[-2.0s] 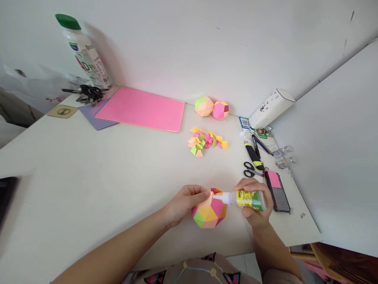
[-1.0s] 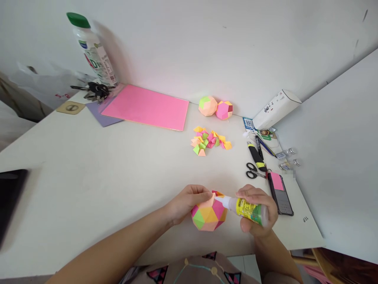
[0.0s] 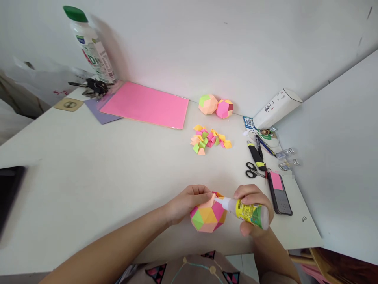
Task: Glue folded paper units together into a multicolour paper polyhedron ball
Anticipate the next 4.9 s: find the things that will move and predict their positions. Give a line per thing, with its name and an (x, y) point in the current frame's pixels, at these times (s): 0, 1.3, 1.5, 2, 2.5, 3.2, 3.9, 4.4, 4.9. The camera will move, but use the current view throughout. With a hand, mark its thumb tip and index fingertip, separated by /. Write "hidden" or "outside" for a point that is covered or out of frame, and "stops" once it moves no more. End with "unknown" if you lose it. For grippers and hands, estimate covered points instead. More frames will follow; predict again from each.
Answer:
glue bottle with yellow-green label: (246, 211) (245, 212) (246, 210) (245, 216) (247, 209) (249, 208) (247, 206) (250, 199) (249, 199)
right hand: (243, 235)/(245, 202) (243, 234)/(241, 201) (241, 232)/(242, 199) (241, 242)/(240, 207) (240, 232)/(244, 199) (247, 231)/(245, 199) (252, 225)/(244, 197) (256, 212)/(249, 190) (265, 208)/(249, 188)

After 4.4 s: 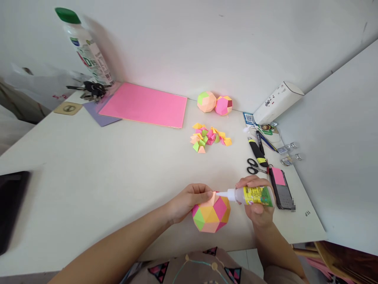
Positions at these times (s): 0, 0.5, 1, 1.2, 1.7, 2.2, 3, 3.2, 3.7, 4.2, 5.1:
unfinished multicolour paper ball: (211, 213) (211, 212) (210, 214) (210, 218) (206, 215) (207, 213) (208, 207) stops
glue bottle with yellow-green label: (249, 196) (249, 196) (233, 169) (232, 168) (226, 170) stops
left hand: (215, 193)/(210, 202) (214, 192)/(209, 200) (209, 193)/(204, 202) (207, 196)/(203, 205) (211, 198)/(207, 206) (211, 198)/(207, 208) (212, 205)/(205, 212) (211, 205)/(207, 212) (210, 204)/(207, 212) stops
right hand: (256, 208)/(250, 187) (266, 204)/(249, 185) (236, 167)/(238, 166) (229, 168)/(232, 164) (227, 201)/(219, 202) (219, 206)/(214, 200) (217, 210)/(217, 213) (217, 211)/(217, 211) (217, 210)/(215, 210) stops

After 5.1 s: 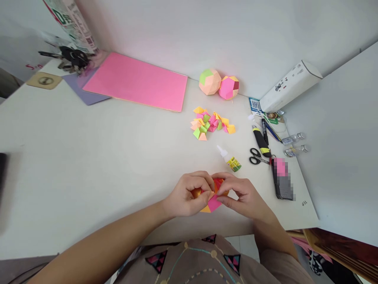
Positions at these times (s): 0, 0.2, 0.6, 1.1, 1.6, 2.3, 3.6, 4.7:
left hand: (211, 193)/(207, 202) (211, 193)/(207, 202) (211, 197)/(208, 204) (213, 196)/(210, 204) (211, 197)/(206, 204) (213, 196)/(209, 204) (217, 201)/(209, 206) (220, 191)/(214, 199)
right hand: (218, 198)/(217, 200) (217, 198)/(215, 200) (218, 202)/(215, 204) (220, 200)/(217, 207) (220, 201)/(216, 206) (220, 200)/(215, 206) (220, 196)/(221, 200) (227, 174)/(218, 167)

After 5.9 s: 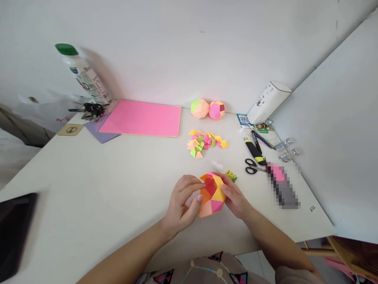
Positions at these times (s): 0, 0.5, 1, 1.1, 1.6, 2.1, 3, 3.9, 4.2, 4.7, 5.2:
unfinished multicolour paper ball: (211, 194) (215, 193) (212, 185) (212, 187) (210, 193) (212, 189) (211, 193) (207, 187) (204, 180) stops
left hand: (202, 194)/(209, 190) (196, 176)/(220, 180) (196, 174)/(212, 172) (197, 175)/(214, 177) (196, 173)/(218, 184) (205, 189)/(203, 170) (198, 181)/(207, 174) (210, 216)/(208, 167) (208, 196)/(202, 165) (212, 198)/(203, 165) (212, 198)/(202, 162)
right hand: (221, 183)/(212, 175) (235, 181)/(222, 168) (230, 176)/(218, 167) (230, 178)/(218, 167) (227, 188)/(216, 170) (234, 177)/(219, 169) (226, 174)/(212, 174) (217, 168)/(204, 166) (212, 165)/(205, 160) (205, 151)/(206, 154) (204, 155)/(206, 156)

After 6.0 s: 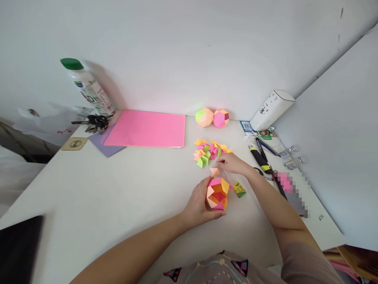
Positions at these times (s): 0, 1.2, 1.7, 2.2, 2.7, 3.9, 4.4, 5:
unfinished multicolour paper ball: (217, 194) (216, 190) (216, 190) (216, 190) (216, 190) (214, 199) (212, 202) (208, 199)
glue bottle with yellow-green label: (237, 188) (237, 188) (237, 188) (249, 178) (245, 172) (212, 182) (213, 182) (215, 179)
green folded paper unit: (205, 160) (217, 228) (214, 227) (209, 227) (209, 222) (217, 217) (217, 221) (214, 224)
left hand: (223, 214)/(212, 175) (220, 239)/(218, 236) (215, 228)/(218, 235) (211, 227)/(212, 236) (205, 225)/(212, 227) (209, 219)/(216, 220) (211, 225)/(216, 223) (204, 230)/(209, 226)
right hand: (216, 163)/(219, 167) (220, 235)/(228, 238) (235, 192)/(237, 176) (248, 182)/(252, 175) (253, 177)/(246, 164) (207, 194)/(209, 178) (211, 191)/(211, 178) (216, 178)/(215, 172)

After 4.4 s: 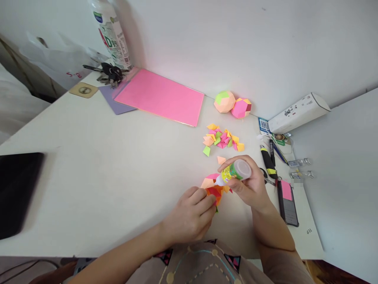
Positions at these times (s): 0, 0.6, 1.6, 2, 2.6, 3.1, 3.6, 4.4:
unfinished multicolour paper ball: (215, 190) (211, 187) (204, 179) (196, 172) (189, 164) (195, 177) (205, 185) (210, 181)
glue bottle with yellow-green label: (233, 172) (235, 169) (249, 177) (252, 179) (249, 179) (260, 188) (251, 207) (262, 202)
green folded paper unit: (216, 210) (212, 211) (192, 196) (197, 193) (192, 187) (204, 195) (217, 206) (222, 200)
left hand: (211, 212)/(215, 211) (202, 214)/(207, 212) (181, 192)/(191, 198) (181, 192)/(193, 193) (176, 188)/(185, 191) (193, 194)/(202, 196) (209, 204)/(218, 207) (214, 198)/(223, 202)
right hand: (228, 180)/(227, 167) (237, 169)/(232, 162) (244, 177)/(239, 167) (246, 180)/(241, 167) (243, 178)/(238, 167) (256, 188)/(245, 171) (241, 215)/(235, 186) (243, 210)/(243, 183)

